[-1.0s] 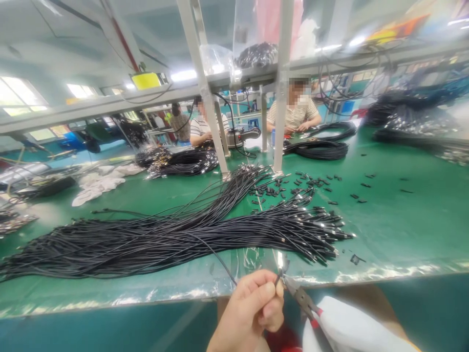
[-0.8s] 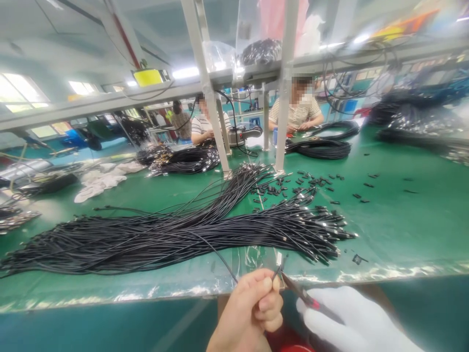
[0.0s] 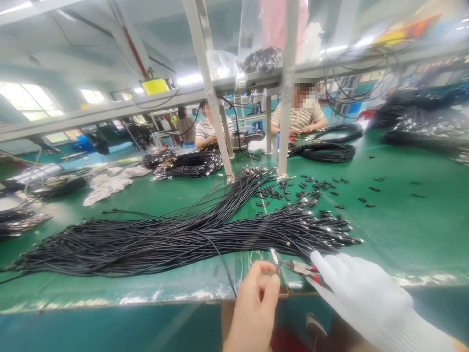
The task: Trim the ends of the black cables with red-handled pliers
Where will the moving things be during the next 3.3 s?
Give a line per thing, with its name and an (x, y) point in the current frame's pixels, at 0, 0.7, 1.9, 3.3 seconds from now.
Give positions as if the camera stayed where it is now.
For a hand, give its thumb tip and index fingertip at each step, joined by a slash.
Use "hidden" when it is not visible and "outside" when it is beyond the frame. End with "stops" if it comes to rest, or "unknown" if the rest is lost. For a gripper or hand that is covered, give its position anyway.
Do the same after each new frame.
red-handled pliers: (305, 271) (295, 271) (359, 211) (306, 279)
left hand: (281, 270)/(280, 280) (278, 259)/(276, 281) (279, 276)/(289, 291) (281, 272)/(284, 279)
right hand: (319, 272)/(316, 257) (299, 271)/(307, 246) (350, 213)/(360, 221) (320, 280)/(316, 260)

